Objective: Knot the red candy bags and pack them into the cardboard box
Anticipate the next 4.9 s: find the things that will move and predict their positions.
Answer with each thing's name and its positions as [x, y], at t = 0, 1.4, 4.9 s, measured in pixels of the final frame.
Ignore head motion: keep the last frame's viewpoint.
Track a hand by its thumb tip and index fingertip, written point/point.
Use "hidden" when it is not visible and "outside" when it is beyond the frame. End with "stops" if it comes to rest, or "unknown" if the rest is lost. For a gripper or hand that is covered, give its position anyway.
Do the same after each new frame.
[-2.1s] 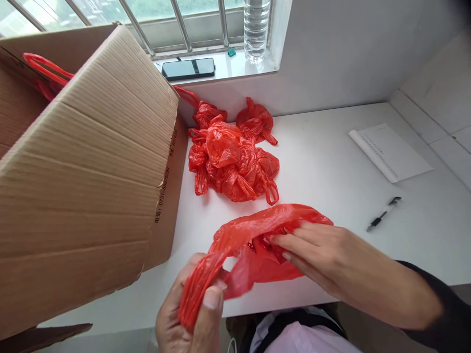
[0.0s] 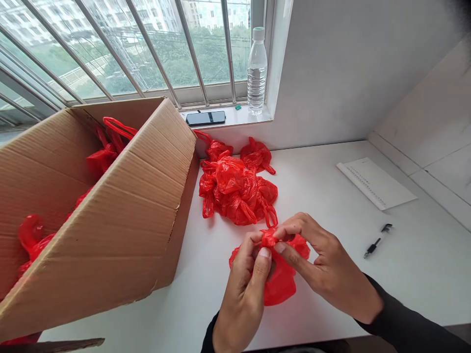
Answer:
red plastic candy bag: [272, 270] [265, 270] [56, 170]
left hand: [269, 248]/[276, 243] [256, 261]/[267, 262] [217, 242]/[219, 222]
right hand: [280, 245]/[275, 243] [275, 248]/[257, 243] [267, 201]/[262, 188]

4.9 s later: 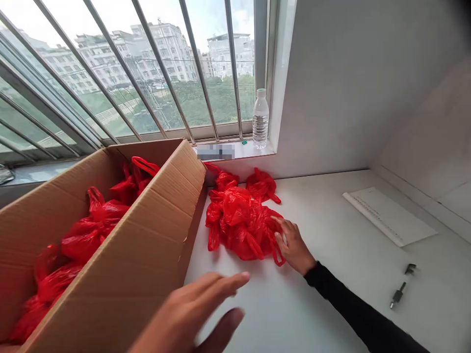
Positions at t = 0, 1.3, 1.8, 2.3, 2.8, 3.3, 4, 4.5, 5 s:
red plastic candy bag: [268, 233] [296, 285] [299, 291] [308, 304] [314, 316] [314, 326] [320, 343] outside outside
left hand: [228, 283]/[230, 261] [285, 294]/[288, 294] [291, 296]/[297, 295] [288, 290]/[283, 293] [273, 300]/[270, 305] [263, 308]/[259, 293] [266, 323]/[272, 334] outside outside
right hand: [277, 234]/[271, 219] [325, 290]/[322, 296] [319, 289]/[312, 288] [333, 287]/[329, 296] [366, 299]/[362, 306] [370, 333]/[368, 292] outside outside outside

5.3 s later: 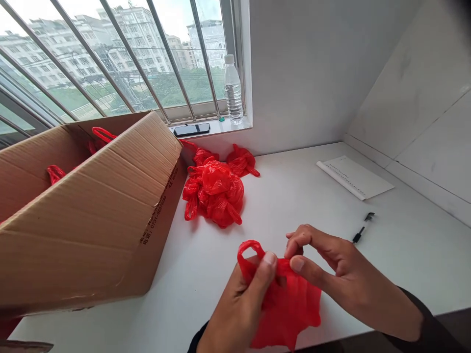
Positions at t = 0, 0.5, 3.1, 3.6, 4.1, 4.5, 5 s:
red plastic candy bag: [286, 302] [280, 292] [4, 233] hidden hidden hidden hidden
red plastic candy bag: [216, 178] [216, 178] [216, 178] [216, 178] [216, 178] [216, 187] [262, 256]
left hand: [273, 251]/[277, 275] [288, 283]/[291, 280] [10, 172]/outside unknown
right hand: [291, 259]/[293, 269] [285, 281]/[272, 243] unknown

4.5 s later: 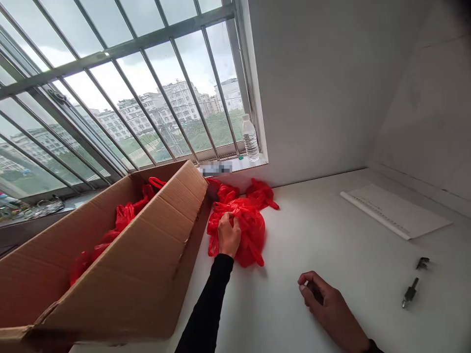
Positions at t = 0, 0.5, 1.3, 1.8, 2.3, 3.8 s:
red plastic candy bag: [240, 220] [289, 304] [297, 314] [290, 310] [290, 308] [271, 339]
left hand: [241, 213]/[237, 211] [263, 291]/[272, 288] [280, 315]/[278, 294] [266, 300]/[255, 285] [248, 299]/[249, 294] [238, 343]/[238, 341]
right hand: [300, 284]/[300, 290] [316, 285]/[310, 275] [312, 308]/[301, 279] [322, 291]/[324, 281] [339, 305]/[335, 286] [287, 327]/[305, 349]

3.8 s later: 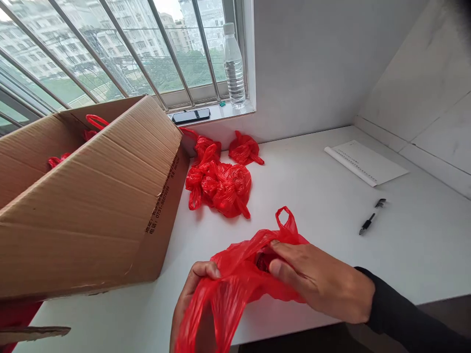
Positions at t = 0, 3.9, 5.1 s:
red plastic candy bag: [250, 273] [236, 235] [238, 237]
left hand: [218, 285]/[218, 282] [225, 203]/[245, 209] [226, 224]/[223, 212]
right hand: [268, 262]/[282, 276] [249, 215]/[249, 224] [235, 221]/[244, 232]

